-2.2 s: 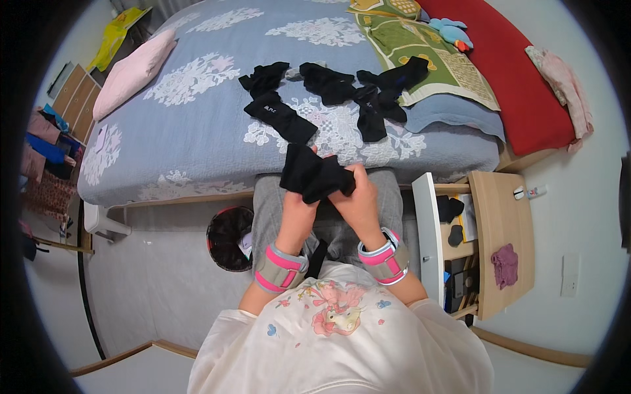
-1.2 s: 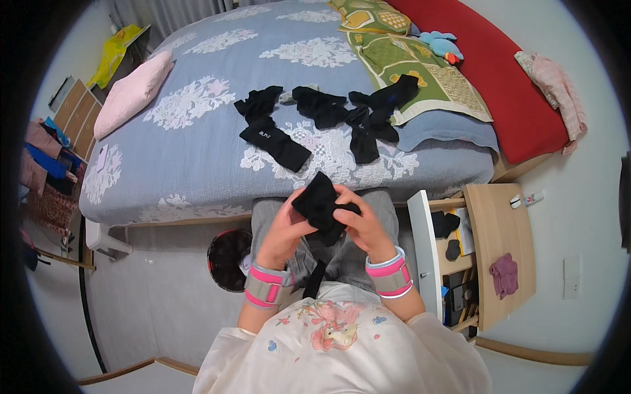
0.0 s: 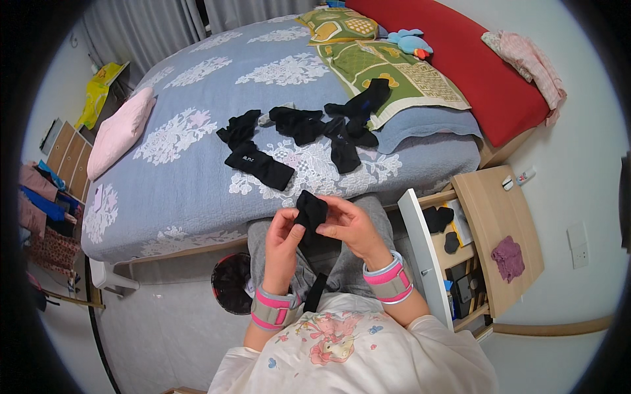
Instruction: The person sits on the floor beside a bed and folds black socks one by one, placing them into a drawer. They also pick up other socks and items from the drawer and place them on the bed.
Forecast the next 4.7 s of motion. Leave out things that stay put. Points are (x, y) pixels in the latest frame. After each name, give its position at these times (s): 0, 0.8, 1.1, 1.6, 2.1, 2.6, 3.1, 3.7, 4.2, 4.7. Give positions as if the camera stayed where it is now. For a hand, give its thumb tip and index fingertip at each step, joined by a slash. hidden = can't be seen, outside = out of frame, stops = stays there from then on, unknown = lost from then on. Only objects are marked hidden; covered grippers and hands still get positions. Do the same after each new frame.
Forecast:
bundled pair of black socks: (311, 212) (309, 205) (306, 205) (316, 206) (331, 219) (385, 234) (449, 243) (440, 239) stops
long black sock: (298, 124) (298, 124) (298, 124) (298, 124) (298, 124) (298, 124) (298, 124) (298, 124) (285, 122) (313, 151)
left hand: (303, 224)/(302, 216) (304, 227)/(305, 220) (307, 222)/(304, 219) (303, 220)/(305, 215) (316, 197)/(316, 194) (384, 214)/(385, 211) (387, 212)/(390, 208) (325, 200)/(326, 196) (296, 199)/(294, 191) (295, 201)/(295, 194)
right hand: (321, 231)/(315, 198) (316, 217)/(315, 209) (312, 230)/(310, 212) (322, 218)/(320, 205) (332, 215)/(327, 208) (392, 240)/(381, 221) (453, 248)/(456, 257) (391, 205)/(389, 199) (288, 135)/(285, 107) (317, 161)/(312, 148)

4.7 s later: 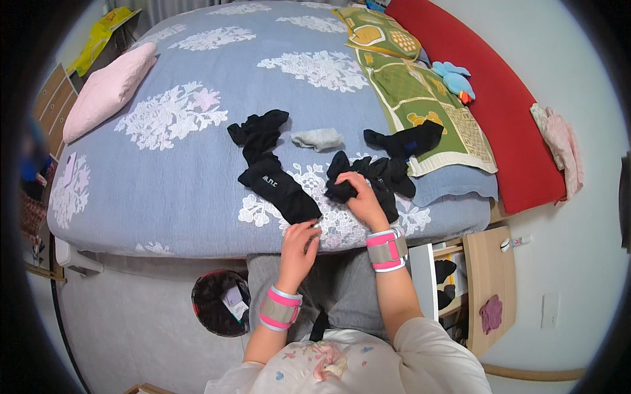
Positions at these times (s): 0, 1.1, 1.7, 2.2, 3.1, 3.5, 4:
long black sock: (341, 180) (326, 174) (321, 169) stops
black sock with blue logo: (363, 167) (379, 152) (354, 205) (349, 232) (329, 245) stops
black sock with white lettering: (408, 140) (408, 140) (408, 140) (408, 140) (403, 122) (363, 178) (363, 178)
black sock with blue logo: (399, 179) (399, 179) (399, 179) (399, 179) (399, 179) (399, 179) (421, 165)
left hand: (316, 240)/(317, 232) (294, 189)/(291, 186) (340, 252)/(356, 242) (327, 266)/(323, 252) (308, 230)/(331, 225) (300, 231)/(325, 224) (303, 232)/(330, 225)
right hand: (344, 194)/(342, 177) (388, 163)/(377, 155) (352, 210)/(337, 204) (369, 214)/(348, 206) (428, 133)/(419, 125) (387, 206)/(379, 211) (433, 169)/(434, 163)

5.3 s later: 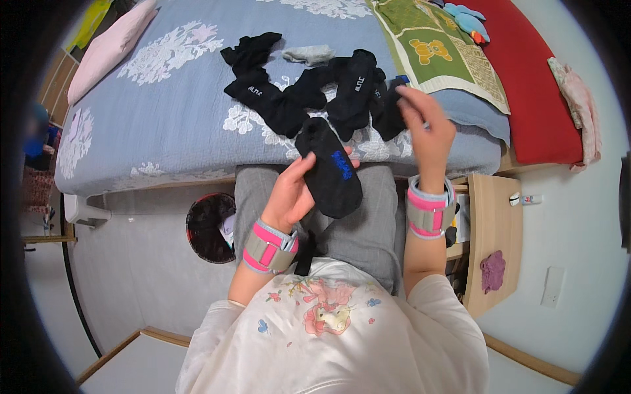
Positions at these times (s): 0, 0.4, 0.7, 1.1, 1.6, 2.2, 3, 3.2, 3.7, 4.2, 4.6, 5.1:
black sock with blue logo: (329, 169) (312, 178) (330, 198) (327, 191) (333, 199) (329, 203) (289, 145) (287, 121) (284, 114) stops
black sock with blue logo: (392, 106) (329, 182) (339, 196) (347, 202) (349, 207) (345, 226) (324, 204) (347, 172) (339, 178) (347, 210) (326, 199) (347, 215)
left hand: (317, 160)/(339, 141) (309, 158)/(346, 155) (300, 165)/(349, 166) (349, 227)/(346, 175) (353, 228)/(355, 193) (343, 215)/(350, 188) (302, 175)/(307, 157) (295, 94)/(277, 88) (326, 187)/(325, 171) (334, 229)/(343, 214) (307, 193)/(309, 183) (338, 236)/(332, 221)
right hand: (397, 113)/(396, 97) (356, 242)/(348, 222) (393, 169)/(373, 158) (363, 210)/(363, 190) (351, 225)/(352, 199) (367, 228)/(359, 212) (360, 196)/(352, 185) (379, 180)/(371, 169) (352, 193)/(350, 180) (346, 194)/(355, 178) (329, 216)/(329, 204) (348, 199)/(354, 189)

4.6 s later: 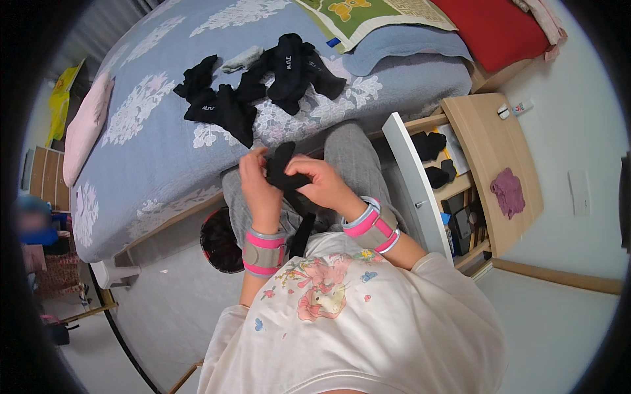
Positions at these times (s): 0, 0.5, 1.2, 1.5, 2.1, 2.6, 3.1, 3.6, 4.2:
black sock with blue logo: (284, 168) (307, 174) (302, 174) (287, 163) (256, 159) (232, 167) (225, 168) (244, 177) (165, 148)
left hand: (272, 171)/(268, 161) (307, 198)/(296, 186) (302, 192)/(310, 161) (290, 172)/(293, 156) (226, 173)/(222, 167) (212, 192)/(201, 186) (204, 194)/(205, 184) (225, 203)/(227, 195) (154, 161)/(148, 164)
right hand: (298, 184)/(291, 172) (310, 163)/(308, 150) (317, 149)/(307, 139) (317, 146)/(310, 144) (355, 118)/(339, 120) (339, 109)/(323, 110) (335, 101)/(322, 104) (343, 99)/(332, 102) (215, 92)/(218, 83)

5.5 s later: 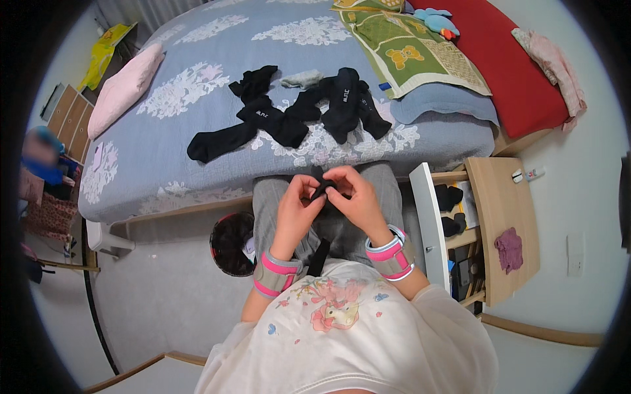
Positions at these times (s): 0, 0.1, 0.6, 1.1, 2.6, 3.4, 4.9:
black sock with blue logo: (321, 189) (327, 181) (324, 189) (319, 192) (320, 201) (321, 181) (233, 159)
left hand: (321, 198)/(317, 188) (322, 196)/(318, 189) (310, 181)/(310, 181) (291, 171)/(305, 169) (300, 189)/(302, 174) (304, 183)/(301, 174) (188, 169)/(184, 159)
right hand: (329, 189)/(329, 178) (331, 192)/(331, 179) (339, 186)/(344, 184) (344, 185)/(341, 171) (341, 207)/(329, 191) (352, 168)/(348, 160) (268, 131)/(268, 128)

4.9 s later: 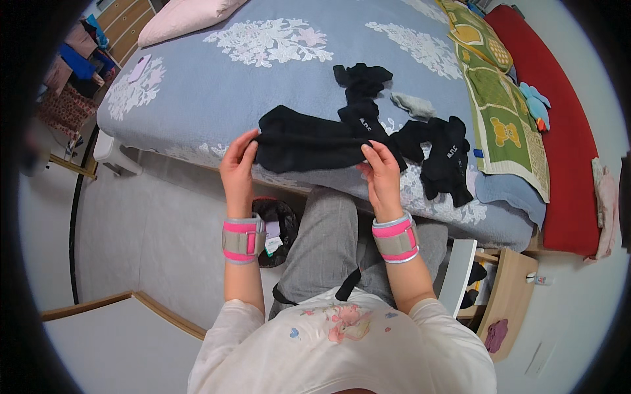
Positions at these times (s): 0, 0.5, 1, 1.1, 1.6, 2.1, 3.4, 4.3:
black sock with blue logo: (311, 155) (314, 138) (336, 211) (349, 231) (382, 229) (392, 242) (395, 238) (420, 231)
black sock with blue logo: (301, 126) (301, 126) (333, 204) (347, 224) (379, 222) (389, 237) (391, 232) (418, 228)
left hand: (255, 145)/(254, 130) (293, 162)/(303, 168) (346, 224)/(346, 204) (356, 238)/(359, 221) (382, 247)/(385, 231) (386, 252)/(395, 243) (387, 225)/(392, 214) (406, 247)/(407, 240)
right hand: (367, 148)/(366, 143) (339, 145)/(349, 126) (364, 249)/(360, 215) (367, 256)/(359, 229) (387, 252)/(386, 235) (397, 267)/(408, 233) (409, 261)/(420, 251) (413, 247)/(423, 235)

